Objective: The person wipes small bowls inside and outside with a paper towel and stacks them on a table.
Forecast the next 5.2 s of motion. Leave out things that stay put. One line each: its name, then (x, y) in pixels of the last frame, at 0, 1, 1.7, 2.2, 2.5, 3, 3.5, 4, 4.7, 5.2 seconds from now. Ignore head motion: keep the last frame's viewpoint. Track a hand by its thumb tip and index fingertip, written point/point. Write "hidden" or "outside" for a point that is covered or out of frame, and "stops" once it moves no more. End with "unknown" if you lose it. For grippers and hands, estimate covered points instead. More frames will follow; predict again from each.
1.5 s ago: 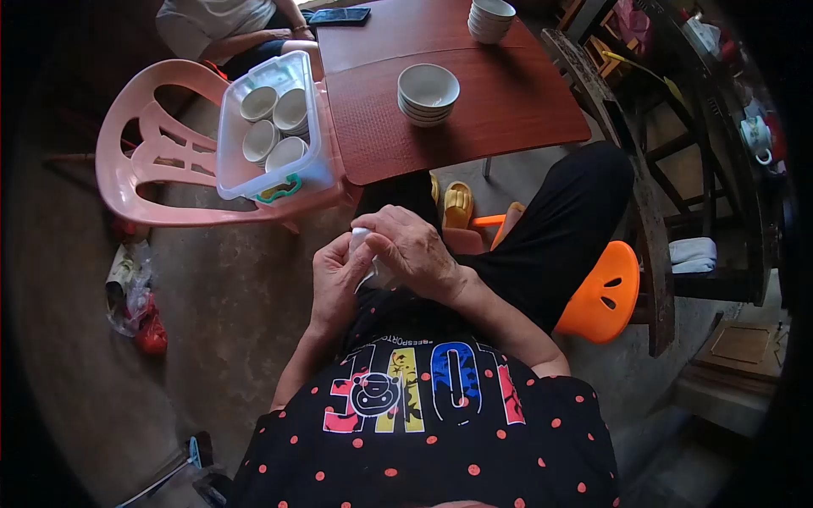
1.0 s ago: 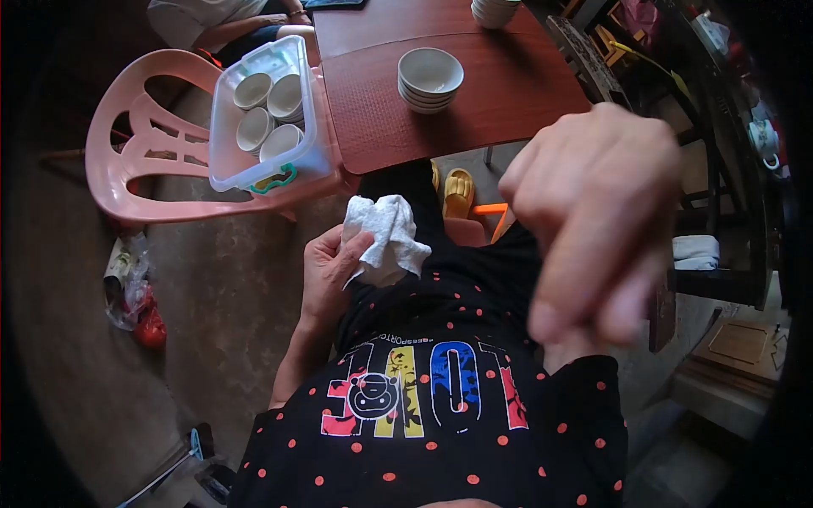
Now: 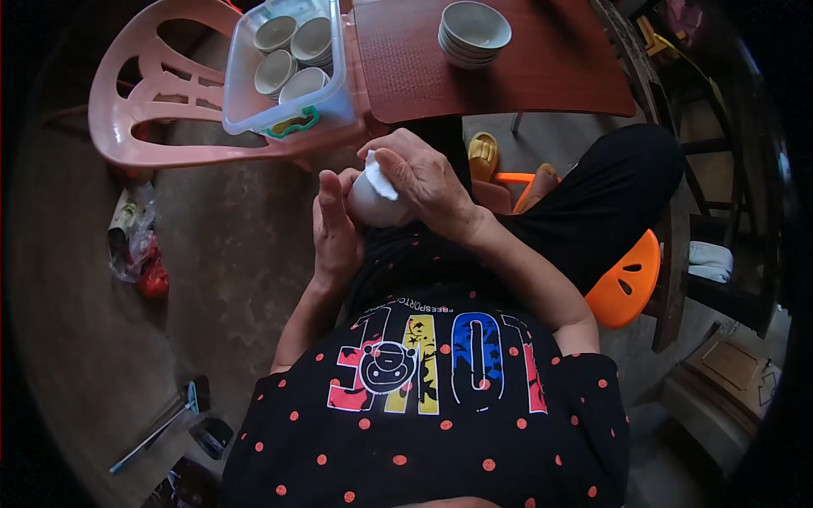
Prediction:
small white bowl: (376, 203) (392, 187) (397, 186) (402, 185) (406, 185) (424, 204) (427, 193) (389, 200) (402, 188) (397, 195)
white paper towel: (380, 177) (425, 155) (448, 167) (389, 181) (403, 139) (425, 169) (447, 142) (392, 180) (429, 141) (405, 146)
left hand: (316, 171)/(378, 176) (363, 200)/(369, 180) (359, 190)/(375, 178) (395, 195)/(405, 173) (406, 206)/(411, 182) (415, 225)/(420, 206) (395, 229)/(404, 195) (402, 206)/(401, 184) (366, 195)/(379, 186) (380, 202)/(384, 202)
right hand: (385, 153)/(370, 155) (430, 144)/(397, 142) (434, 154)/(411, 173) (393, 157)/(384, 131) (424, 127)/(393, 123) (428, 181)/(422, 158) (470, 135)/(435, 152) (405, 192)/(390, 161) (447, 144)/(416, 166) (411, 151)/(411, 170)

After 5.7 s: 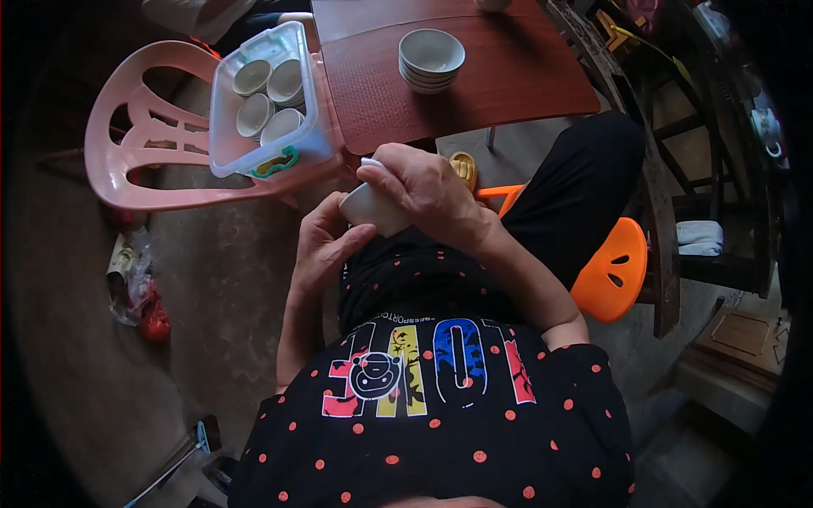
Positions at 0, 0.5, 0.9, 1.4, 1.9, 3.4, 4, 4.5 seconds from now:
small white bowl: (373, 210) (374, 204) (374, 223) (382, 220) (387, 198) (393, 192) (386, 203) (383, 207)
white paper towel: (371, 164) (393, 172) (364, 192) (377, 175) (389, 159) (419, 147) (398, 159) (397, 172)
left hand: (372, 231)/(368, 211) (365, 220)/(359, 208) (385, 236)/(373, 225) (393, 234)/(381, 220) (375, 217)/(373, 198) (352, 210)/(358, 196) (373, 214)/(375, 214) (359, 207)/(364, 208)
right hand: (362, 182)/(376, 184) (413, 184)/(389, 157) (363, 207)/(384, 203) (372, 186)/(389, 185) (395, 149)/(397, 164) (437, 137)/(407, 163) (434, 155)/(390, 159) (416, 165)/(390, 165)

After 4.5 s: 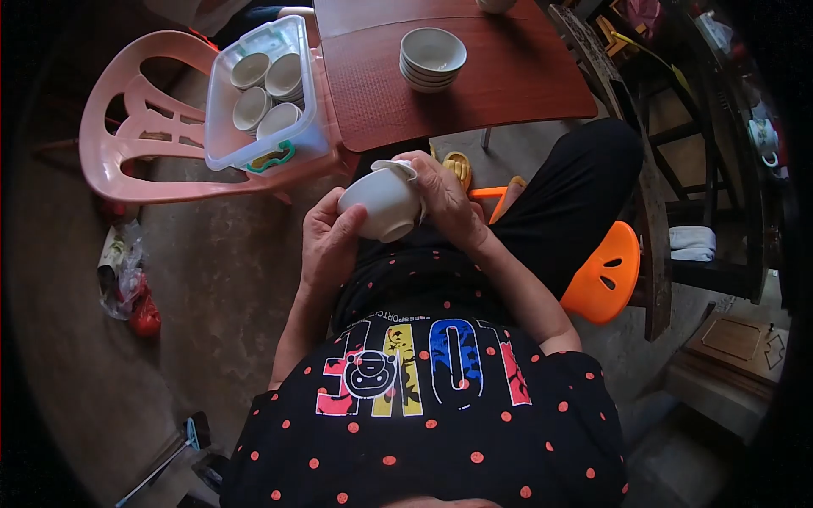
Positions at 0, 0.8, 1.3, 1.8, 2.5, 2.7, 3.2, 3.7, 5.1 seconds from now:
small white bowl: (381, 204) (374, 231) (375, 224) (381, 226) (373, 227) (373, 214) hidden hidden (348, 192)
white paper towel: (396, 169) hidden hidden hidden (386, 223) (388, 205) (367, 220) (362, 237) (385, 191)
left hand: (357, 204)/(362, 205) (366, 224)/(362, 226) (374, 239)/(375, 211) (369, 256)/(381, 219) (389, 242)/(390, 218) (387, 234)/(385, 209) (388, 224)/(381, 194) (379, 243)/(379, 202) (301, 195)/(331, 168)
right hand: (416, 163)/(389, 162) (360, 206)/(378, 209) (361, 201)/(372, 189) (374, 176)/(380, 200) (379, 193)/(362, 168) (390, 176)/(373, 148) (356, 234)/(352, 177) (355, 225)/(337, 186) (391, 184)/(388, 137)

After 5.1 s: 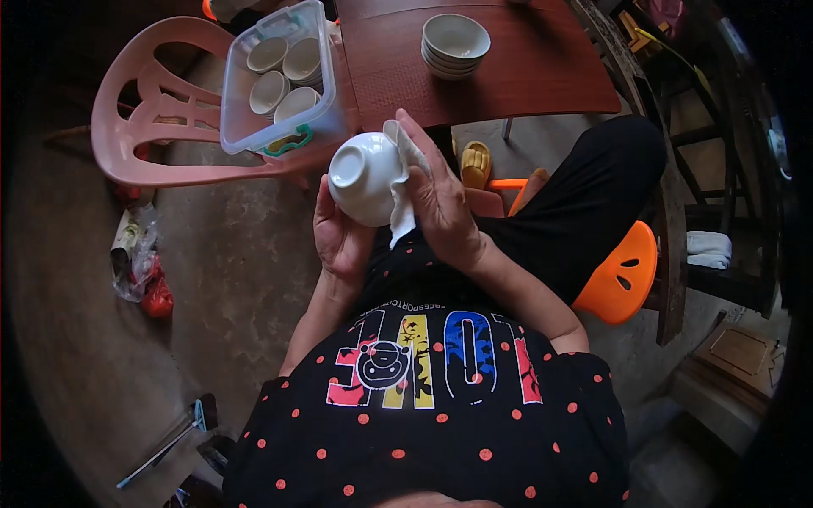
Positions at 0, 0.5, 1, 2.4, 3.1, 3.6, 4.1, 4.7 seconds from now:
small white bowl: (366, 178) (408, 230) (404, 177) (385, 206) (391, 205) (377, 191) stops
white paper towel: (404, 178) (384, 196) (441, 149) (392, 175) (398, 161) (393, 167) (376, 179) (365, 178)
left hand: (317, 179)/(349, 153) (361, 215)/(397, 188) (373, 200)/(394, 170) (350, 185)/(391, 172) (361, 191)/(394, 169) (360, 189)/(376, 155) (351, 184)/(379, 156) (329, 176)/(374, 163)
right hand: (411, 171)/(409, 123) (388, 192)/(366, 183) (452, 139)/(421, 129) (395, 188)/(389, 143) (401, 182)/(400, 144) (403, 206)/(382, 184) (387, 201)/(374, 183) (388, 201)/(377, 188)

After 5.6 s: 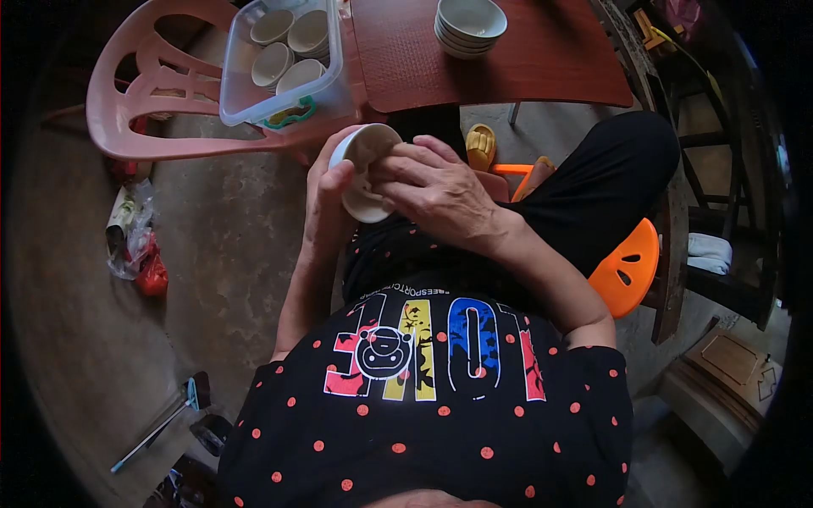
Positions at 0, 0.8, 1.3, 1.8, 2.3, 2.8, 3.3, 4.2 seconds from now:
small white bowl: (365, 171) (367, 161) (386, 195) (382, 176) (379, 173) (360, 159) (360, 161) (373, 142)
white paper towel: (367, 175) (368, 207) (381, 158) (362, 191) (356, 181) (346, 192) (356, 180) (360, 168)
left hand: (332, 161)/(359, 129) (357, 168)/(359, 124) (358, 155)/(394, 143) (349, 159)/(384, 136) (335, 149)/(385, 141) (328, 162)/(347, 127) (305, 154)/(346, 141) (332, 143)/(367, 132)
right hand: (394, 201)/(378, 185) (382, 222)/(366, 205) (407, 184)/(385, 167) (376, 209)/(367, 196) (370, 205)/(366, 195) (364, 225)/(351, 205) (381, 214)/(353, 195) (372, 204)/(363, 174)

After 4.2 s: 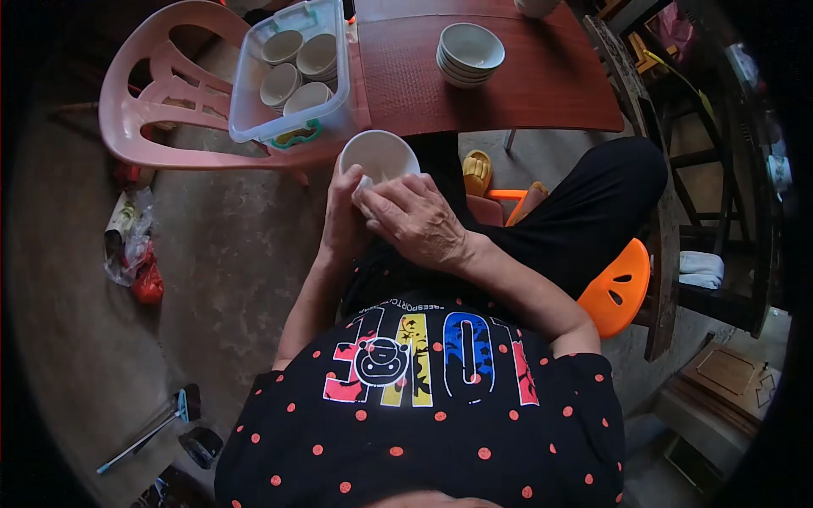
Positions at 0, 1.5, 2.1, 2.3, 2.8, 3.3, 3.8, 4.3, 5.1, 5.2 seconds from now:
small white bowl: (377, 166) (401, 206) (403, 215) (393, 188) (401, 200) (395, 216) (400, 218) (401, 219) (396, 198) (394, 192)
white paper towel: (365, 190) (413, 159) (408, 166) (409, 209) (423, 170) (401, 170) (398, 173) (409, 181) (443, 157) (425, 167)
left hand: (339, 166)/(371, 157) (393, 219)/(397, 164) (399, 229)/(406, 174) (403, 217)/(383, 150) (405, 226)/(394, 160) (396, 217)/(402, 185) (392, 213)/(402, 186) (394, 210)/(409, 188) (374, 185)/(394, 169) (366, 178)/(392, 168)
right hand: (375, 225)/(367, 196) (408, 176)/(429, 170) (407, 181)/(428, 175) (412, 175)/(393, 192) (415, 179)/(411, 173) (412, 188)/(423, 179) (409, 184)/(422, 180) (413, 206)/(410, 149) (443, 173)/(437, 163) (418, 199)/(421, 156)

